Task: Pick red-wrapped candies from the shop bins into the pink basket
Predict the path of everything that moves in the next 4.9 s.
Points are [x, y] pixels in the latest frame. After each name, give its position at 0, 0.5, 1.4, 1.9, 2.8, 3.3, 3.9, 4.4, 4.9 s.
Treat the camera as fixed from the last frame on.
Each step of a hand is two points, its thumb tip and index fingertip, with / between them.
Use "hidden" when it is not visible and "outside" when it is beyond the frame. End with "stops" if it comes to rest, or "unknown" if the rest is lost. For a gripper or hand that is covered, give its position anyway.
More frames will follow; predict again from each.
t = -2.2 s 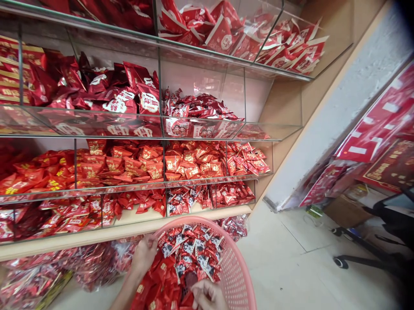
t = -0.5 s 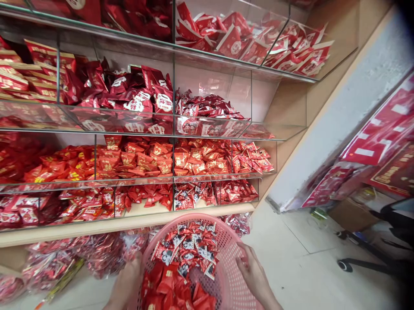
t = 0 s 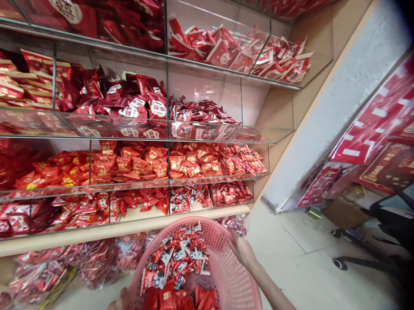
pink plastic basket: [193, 271] [189, 267] [189, 269] [190, 256] [191, 254] [192, 253] [191, 266] [190, 266] [190, 272]
red-wrapped candy: hidden hidden hidden hidden [232, 162] [230, 162] [196, 238] [192, 242] [193, 249]
right hand: [230, 239]/[230, 237] [217, 231]/[218, 230] [215, 230]/[213, 222] [217, 227]/[217, 227] [232, 167]/[235, 154] [227, 168]/[231, 154] [197, 245]/[192, 228] [192, 248]/[190, 235] [197, 277]/[196, 274]

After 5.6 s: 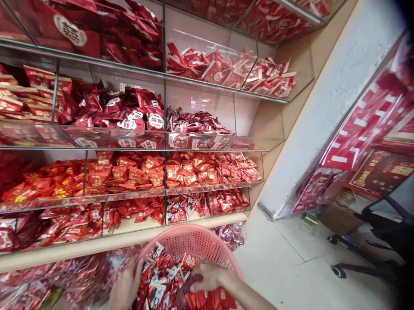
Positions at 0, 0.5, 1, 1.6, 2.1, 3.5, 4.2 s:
pink plastic basket: [188, 276] [190, 270] [189, 266] [189, 267] [190, 271] [189, 280] [190, 270]
few red-wrapped candies: hidden hidden hidden [227, 163] [239, 163] [184, 257] [183, 256]
left hand: [141, 260]/[138, 255] [138, 261]/[139, 257] [136, 265]/[139, 258] stops

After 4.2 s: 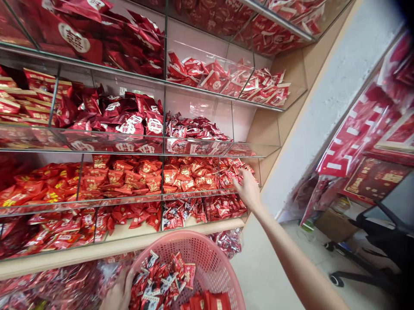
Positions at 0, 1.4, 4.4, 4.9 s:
right hand: [234, 177]/[237, 169] [231, 174]/[230, 167] [245, 176]/[245, 171] [248, 169]/[249, 165]

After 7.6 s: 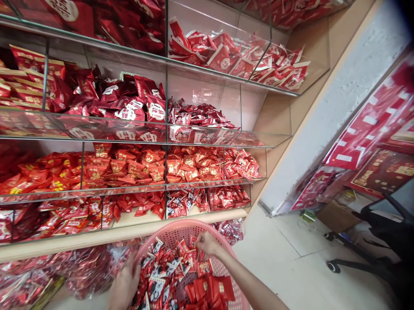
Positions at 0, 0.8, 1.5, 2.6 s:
pink plastic basket: [190, 272] [189, 264] [189, 261] hidden
right hand: [197, 246]/[196, 246] [215, 212]/[209, 207] [229, 175]/[245, 165] [232, 173]/[241, 166]

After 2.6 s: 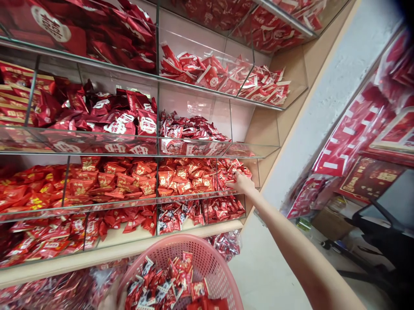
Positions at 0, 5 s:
handful of red-wrapped candies: [233, 177] [178, 255]
right hand: [225, 184]/[235, 176] [174, 262]/[180, 244]

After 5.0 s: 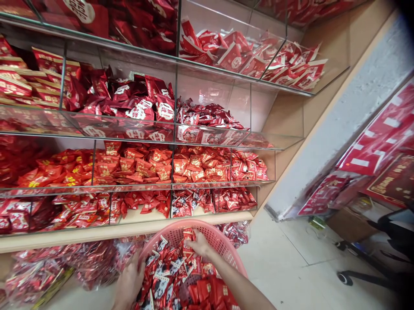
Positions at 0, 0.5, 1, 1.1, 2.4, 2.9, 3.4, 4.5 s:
pink plastic basket: [190, 272] [191, 273] [190, 277] [191, 276] [190, 274] [191, 282] [189, 289] [191, 284]
handful of red-wrapped candies: [189, 236] [192, 233] [199, 236] [200, 237] [196, 247] [203, 250] [201, 253] [191, 248]

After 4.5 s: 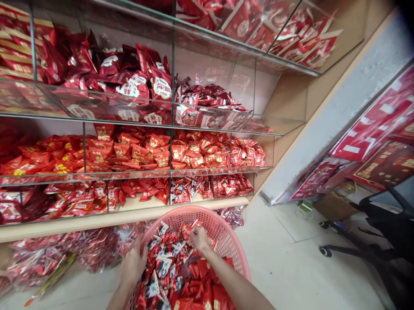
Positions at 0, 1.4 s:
pink plastic basket: [191, 262] [206, 240]
handful of red-wrapped candies: [190, 231] [214, 228]
left hand: [145, 241]/[142, 233] [156, 229]/[157, 219]

